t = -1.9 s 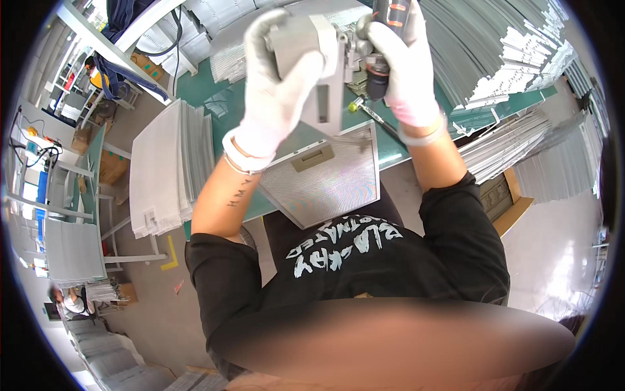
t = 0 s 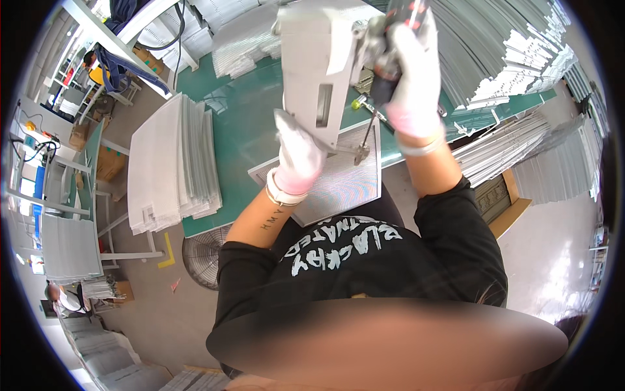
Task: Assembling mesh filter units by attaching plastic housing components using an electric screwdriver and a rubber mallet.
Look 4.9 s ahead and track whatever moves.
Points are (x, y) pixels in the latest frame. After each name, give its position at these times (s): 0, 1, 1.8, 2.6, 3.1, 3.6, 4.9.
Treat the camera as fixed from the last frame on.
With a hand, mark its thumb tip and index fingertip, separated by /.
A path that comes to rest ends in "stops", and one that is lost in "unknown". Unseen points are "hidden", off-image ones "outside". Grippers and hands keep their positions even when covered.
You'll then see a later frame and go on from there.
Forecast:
orange electric screwdriver with gray screw feeder: (366, 49) (362, 50) (406, 99) (407, 118) (409, 117) (408, 117) (388, 72)
left hand: (279, 102)/(298, 74) (273, 113)/(290, 80) (341, 169)/(359, 97) (389, 171)/(394, 153) (394, 167)/(390, 163) (389, 138)/(392, 148) (481, 122)/(476, 113)
right hand: (396, 28)/(393, 5) (389, 42)/(392, 13) (428, 100)/(399, 112) (427, 115)/(374, 73) (429, 118)/(378, 76) (420, 121)/(371, 83) (399, 120)/(373, 106)

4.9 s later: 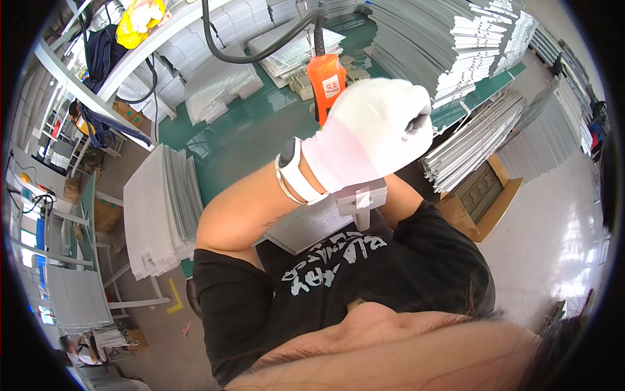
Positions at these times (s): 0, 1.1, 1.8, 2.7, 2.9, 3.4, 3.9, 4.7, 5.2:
orange electric screwdriver with gray screw feeder: (332, 96) (332, 125) (336, 139) (331, 140) (331, 137) (334, 139) (333, 137) (330, 122) (334, 141)
left hand: (423, 119)/(417, 112) (329, 185)/(324, 150) (302, 215)/(305, 184) (288, 197)/(287, 191) (291, 208)/(286, 206) (288, 194)/(292, 185) (296, 208)/(295, 203) (338, 246)/(342, 179) (289, 220)/(298, 174)
right hand: (358, 136)/(332, 129) (342, 141)/(313, 110) (345, 148)/(320, 116) (343, 149)/(320, 116) (345, 144)/(320, 115) (346, 143)/(321, 116) (350, 140)/(322, 115) (346, 139)/(318, 120) (353, 147)/(321, 136)

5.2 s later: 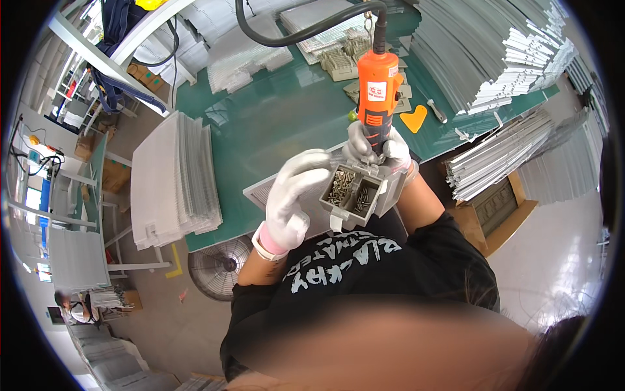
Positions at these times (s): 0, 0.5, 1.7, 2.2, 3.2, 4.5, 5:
orange electric screwdriver with gray screw feeder: (371, 137) (377, 137) (413, 144) (408, 144) (393, 144) (391, 140) (390, 138)
left hand: (311, 221)/(326, 169) (371, 242)/(382, 164) (425, 206)/(425, 164) (421, 207)/(419, 168) (399, 196)/(408, 180) (395, 192)/(406, 173) (397, 191)/(400, 178)
right hand: (389, 146)/(354, 127) (396, 145)/(354, 130) (432, 197)/(426, 177) (423, 192)/(418, 181) (406, 188)/(401, 177) (400, 182)/(397, 172) (402, 181)/(397, 172)

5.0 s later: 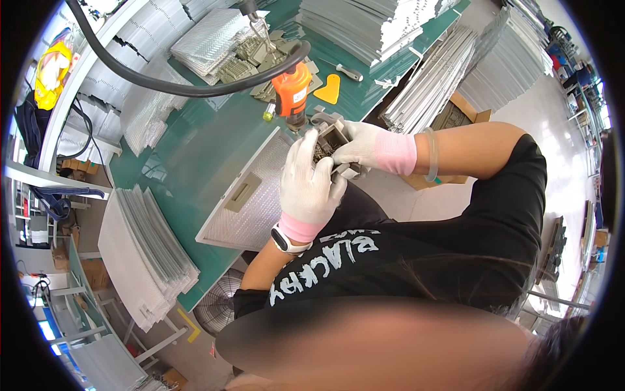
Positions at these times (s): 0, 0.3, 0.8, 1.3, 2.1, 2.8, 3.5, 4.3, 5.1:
orange electric screwdriver with gray screw feeder: (305, 123) (304, 123) (304, 122) (294, 114) (290, 124) (301, 117) (292, 118) (293, 113) (284, 100)
left hand: (336, 171)/(331, 157) (335, 173)/(329, 154) (326, 174)/(325, 158) (325, 164)/(290, 125) (327, 190)/(286, 140) (322, 197)/(291, 143) (330, 193)/(289, 140) (330, 190)/(290, 136) (329, 180)/(291, 129)
right hand: (335, 159)/(329, 151) (333, 158)/(329, 151) (333, 159)/(331, 155) (324, 151)/(316, 130) (346, 146)/(342, 123) (354, 132)/(337, 119) (379, 129)/(340, 103) (365, 166)/(353, 55) (335, 196)/(276, 65)

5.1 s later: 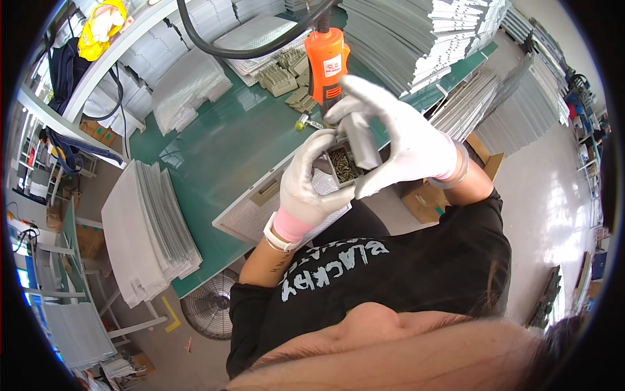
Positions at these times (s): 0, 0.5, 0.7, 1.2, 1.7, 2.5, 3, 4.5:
orange electric screwdriver with gray screw feeder: (334, 108) (333, 103) (334, 101) (339, 113) (337, 116) (335, 112) (334, 110) (343, 51)
left hand: (355, 188)/(332, 135) (358, 188)/(312, 124) (360, 187)/(310, 124) (361, 183)/(342, 142) (360, 182)/(334, 142) (355, 182)/(318, 146) (348, 180)/(334, 145) (276, 212)/(269, 216)
right hand: (365, 198)/(340, 75) (353, 194)/(310, 124) (356, 197)/(312, 120) (374, 171)/(346, 99) (380, 175)/(366, 97) (372, 199)/(368, 93) (358, 183)/(352, 93) outside

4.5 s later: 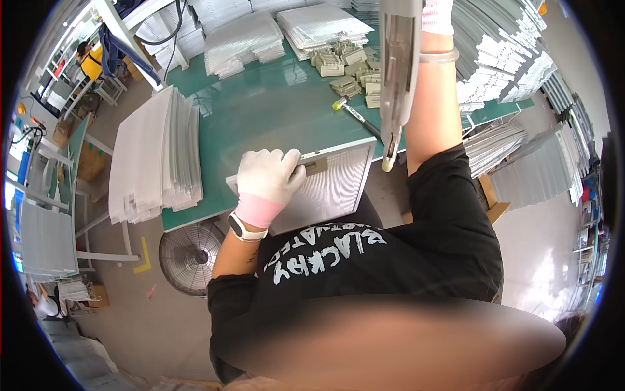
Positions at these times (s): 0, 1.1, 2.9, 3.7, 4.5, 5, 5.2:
orange electric screwdriver with gray screw feeder: (400, 49) (321, 94) hidden (375, 18) stops
aluminum-framed mesh filter: (312, 188) (332, 218) (267, 130) (283, 90) (276, 88) stops
yellow-tipped mallet with black handle: (365, 122) (365, 122) (365, 122) (365, 122) (386, 118) (542, 77) (427, 96)
left hand: (298, 165)/(290, 166) (329, 208)/(323, 196) (247, 59)/(229, 56) (336, 121)/(331, 93) (358, 98)/(344, 63) (362, 97)/(338, 53) (361, 99)/(335, 53)
right hand: outside (352, 76)/(336, 79) (352, 29)/outside (339, 121)/(336, 108) (399, 136)/(395, 123) (526, 98)/(533, 53) (451, 125)/(444, 101)

